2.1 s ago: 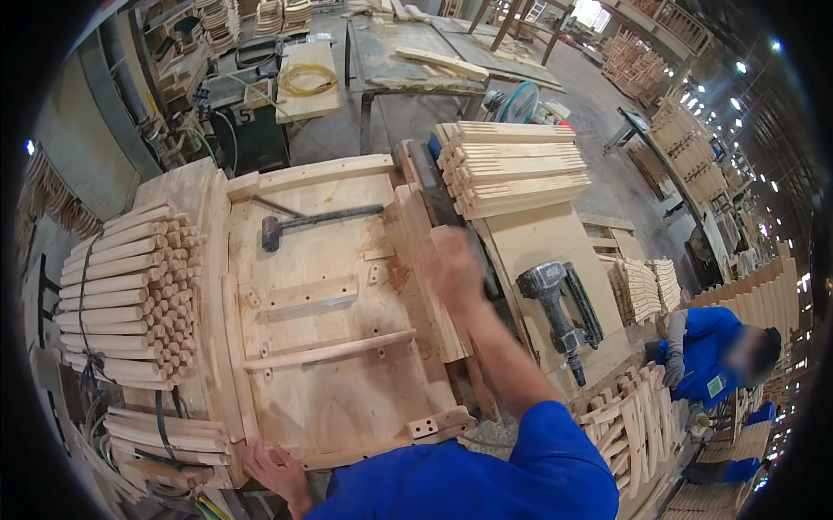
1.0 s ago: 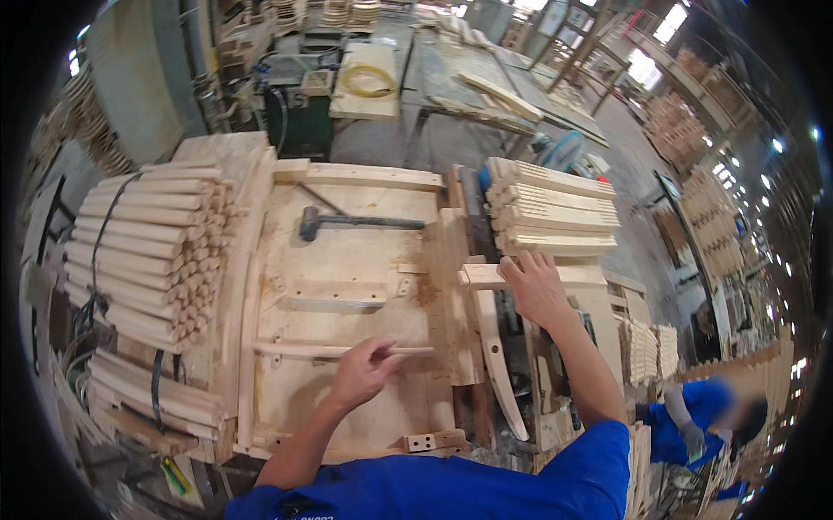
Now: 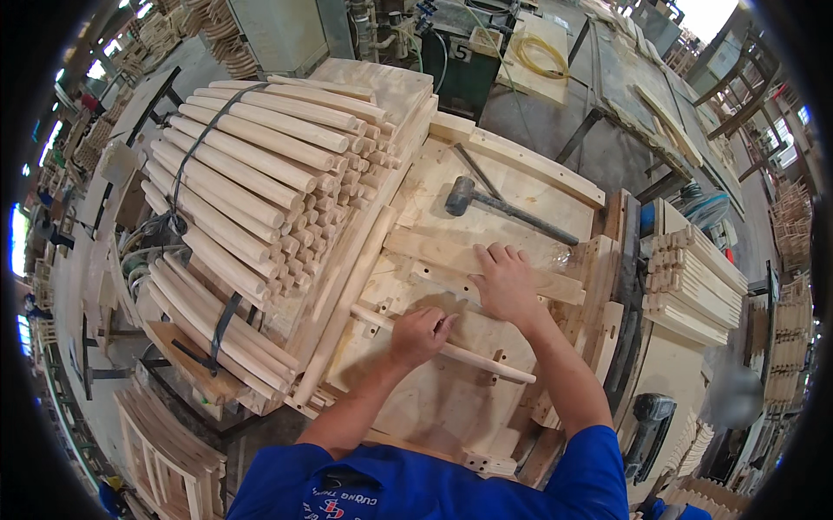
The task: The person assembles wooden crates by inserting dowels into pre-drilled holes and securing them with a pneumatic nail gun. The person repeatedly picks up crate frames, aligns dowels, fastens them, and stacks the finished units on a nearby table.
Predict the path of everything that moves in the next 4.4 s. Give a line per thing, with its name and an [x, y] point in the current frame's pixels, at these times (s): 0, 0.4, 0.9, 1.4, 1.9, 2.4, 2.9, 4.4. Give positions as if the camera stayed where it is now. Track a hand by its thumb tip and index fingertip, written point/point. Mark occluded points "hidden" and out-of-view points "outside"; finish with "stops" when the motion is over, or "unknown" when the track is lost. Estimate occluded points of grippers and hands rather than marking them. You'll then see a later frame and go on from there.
flat wooden slat: [484, 265] [475, 272] [476, 274] [476, 274] [476, 274] [477, 274] [473, 268] [467, 264]
curved wooden rail with holes: [607, 344] [607, 344] [600, 380] [578, 390] [552, 358] [551, 361] [543, 364] [536, 365]
left hand: [455, 317]/[441, 323] [454, 318]/[443, 323] [467, 328]/[455, 324] [489, 375]/[489, 361] [490, 371]/[488, 355] [533, 320]/[534, 293] [528, 311]/[531, 280] [487, 310]/[485, 256]
right hand: [474, 279]/[478, 248] [460, 275]/[469, 258] [573, 432]/[599, 421] [529, 438]/[533, 442] [504, 420]/[516, 424] [502, 425]/[515, 428] [501, 426]/[515, 428] [591, 456]/[611, 451]

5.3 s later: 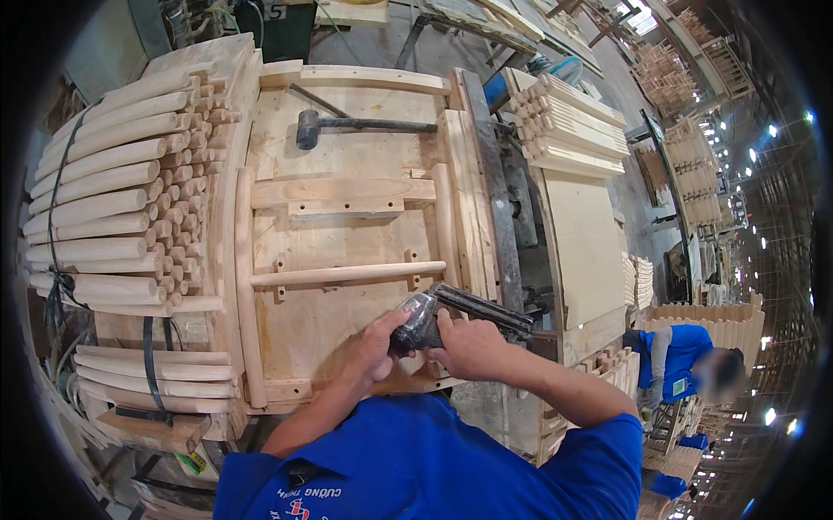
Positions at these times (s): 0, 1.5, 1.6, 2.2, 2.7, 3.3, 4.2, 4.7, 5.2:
pneumatic nail gun: [445, 318] [300, 289] [300, 287] [485, 268] [603, 287] [589, 275] stops
flat wooden slat: [342, 191] [342, 191] [342, 191] [342, 191] [342, 191] [282, 183] [46, 182] outside outside
round wooden dowel: [349, 273] [349, 273] [349, 273] [349, 273] [349, 273] [320, 316] [245, 444] hidden outside
curved wooden rail with holes: [245, 283] [245, 283] [245, 283] [238, 278] hidden hidden hidden hidden outside
curved wooden rail with holes: [446, 240] [446, 240] [446, 240] [446, 240] [446, 240] [420, 225] [490, 252] [169, 501] [169, 502]
left hand: [406, 309]/[419, 312] [288, 337]/[301, 321] [289, 337]/[302, 320] [292, 361]/[267, 332] [306, 300]/[301, 260] [289, 308]/[280, 263] outside unknown
right hand: [433, 355]/[448, 316] [331, 334]/[309, 298] [332, 334]/[310, 298] [488, 301]/[505, 285] [546, 259]/[557, 257] [434, 311]/[440, 304] [479, 423]/[452, 363] unknown

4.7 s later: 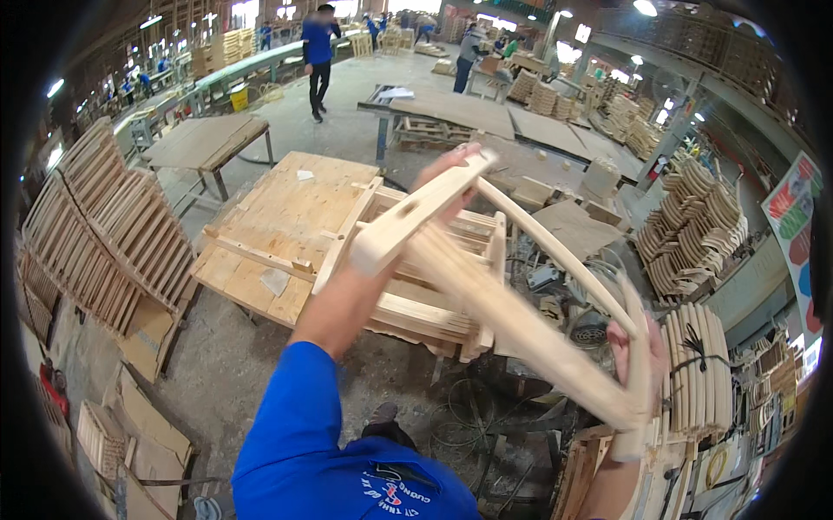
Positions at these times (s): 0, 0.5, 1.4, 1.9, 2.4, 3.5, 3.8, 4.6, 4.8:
flat wooden slat: [521, 325] [423, 315] [419, 302] [428, 297] hidden hidden hidden hidden [649, 368]
round wooden dowel: [556, 251] [451, 247] [438, 249] [448, 244] hidden hidden hidden hidden hidden
curved wooden rail with holes: [423, 208] [365, 237] [343, 244] [344, 230] hidden [489, 286] stops
curved wooden rail with holes: [635, 367] [531, 292] [511, 291] [509, 292] hidden hidden hidden hidden hidden
curved wooden rail with holes: hidden hidden hidden hidden hidden hidden outside [634, 457] [633, 459]
left hand: [467, 154]/[490, 152] [382, 206]/[384, 193] [365, 221]/[370, 203] [369, 211]/[374, 199] [510, 232]/[514, 214] outside outside [606, 467]/[606, 455] [602, 467]/[604, 455]
right hand: [658, 329]/[642, 309] [527, 263]/[527, 256] [506, 259]/[510, 253] [514, 263]/[520, 263] [484, 486]/[485, 486] unknown

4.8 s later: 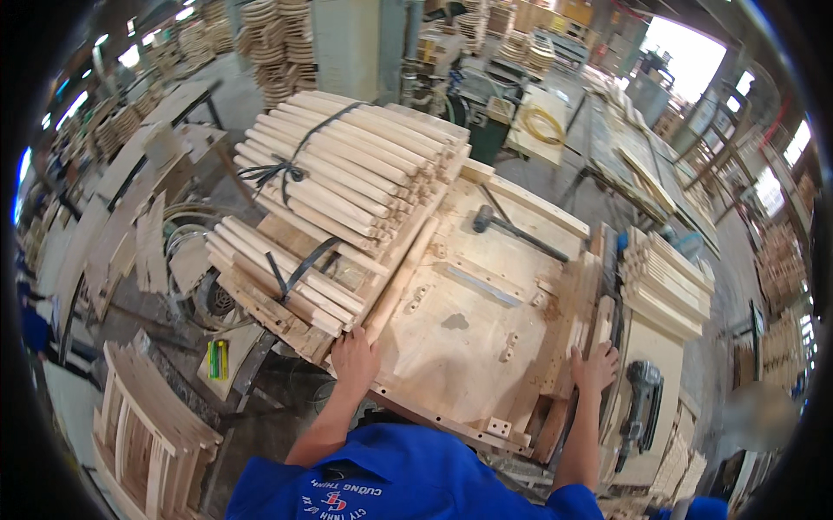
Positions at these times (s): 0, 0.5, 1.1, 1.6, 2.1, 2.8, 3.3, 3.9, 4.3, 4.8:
curved wooden rail with holes: [398, 283] [377, 306] [400, 275] [391, 283] stops
round wooden dowel: [323, 237] [328, 246] [431, 331] [467, 333] stops
flat wooden slat: hidden hidden hidden hidden hidden hidden [661, 269] [513, 268] [503, 268] [499, 264]
left hand: [377, 342]/[362, 334] [366, 341]/[355, 338] [371, 341]/[364, 328] [362, 343]/[351, 333] [359, 345]/[348, 336] [363, 359]/[354, 340] [498, 335]/[496, 332] [487, 261]/[497, 275] [472, 287]/[462, 299] [473, 293]/[463, 301]
right hand: [576, 347]/[610, 337] [369, 277]/[381, 269] [470, 368]/[469, 365] [468, 341]/[472, 329] [461, 334]/[462, 317] [623, 290]/[635, 280] [635, 274]/[647, 260] [571, 303]/[589, 274] [521, 292]/[525, 264] [517, 286]/[520, 261]

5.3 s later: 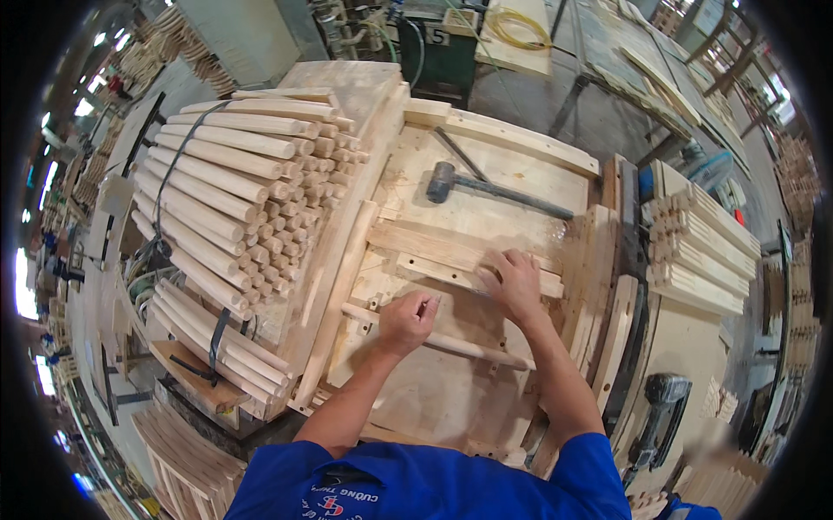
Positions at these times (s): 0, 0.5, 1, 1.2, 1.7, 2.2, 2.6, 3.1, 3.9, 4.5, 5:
curved wooden rail with holes: [616, 341] [616, 341] [587, 398] [575, 371] [550, 360] [548, 360] [548, 359] [546, 354] [546, 354] [535, 353] [528, 363]
round wooden dowel: [436, 341] [441, 330] [442, 324] stops
left hand: [438, 299]/[429, 303] [436, 296]/[429, 299] [500, 359]/[491, 343] [496, 362]/[490, 344] [495, 359]/[490, 345] [496, 360]/[488, 348] [526, 308]/[526, 280] [526, 287]/[529, 262] [502, 299]/[500, 246] [500, 298]/[493, 243] [479, 289]/[471, 235]
right hand: [482, 272]/[486, 255] [562, 380]/[588, 362] [552, 435]/[556, 424] [532, 423]/[539, 421] [518, 410]/[532, 414] [512, 409]/[527, 413] [510, 411]/[527, 415] [509, 411]/[526, 415] [514, 410]/[529, 416] [510, 409]/[524, 414] [576, 431]/[594, 422]

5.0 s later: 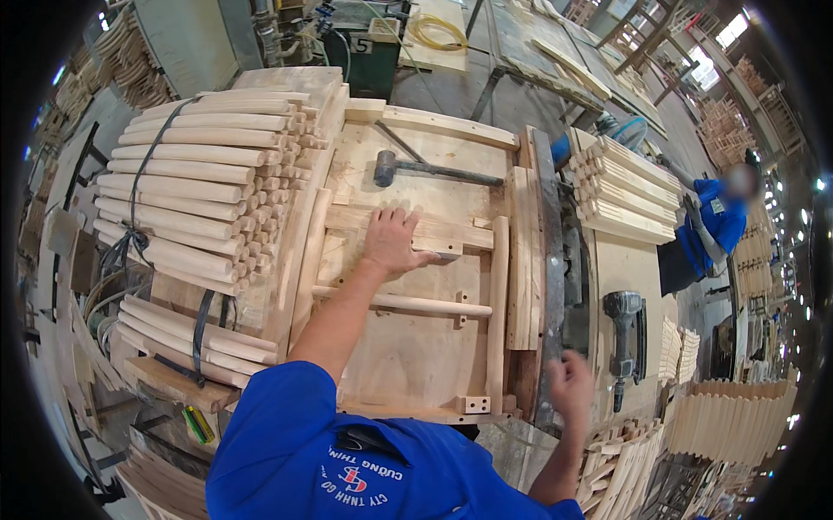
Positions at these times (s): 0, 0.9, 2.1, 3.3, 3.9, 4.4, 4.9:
pneumatic nail gun: [625, 338] [495, 358] [372, 311] [476, 326] [625, 318] [622, 332] hidden
curved wooden rail with holes: [310, 273] [310, 273] [310, 273] [310, 273] [312, 276] [313, 274] [392, 273]
curved wooden rail with holes: [498, 312] [498, 312] [498, 312] [498, 312] [498, 312] [502, 307] [684, 385]
round wooden dowel: [404, 302] [404, 302] [404, 302] [404, 302] [404, 302] [409, 284] [545, 293]
flat wooden slat: [410, 227] [414, 224] [414, 224] [414, 224] [414, 224] [415, 216] [583, 165]
left hand: [434, 255]/[418, 208] [463, 345]/[477, 360] [333, 332]/[361, 329] [349, 353]/[331, 331] [332, 345]/[321, 316] [319, 330]/[321, 303] [385, 375]/[353, 326]
right hand: [554, 364]/[568, 353] [479, 388]/[501, 355] [391, 354]/[368, 321] [482, 362]/[497, 333] [616, 331]/[632, 327] [490, 359]/[502, 349] [512, 406]/[529, 378]

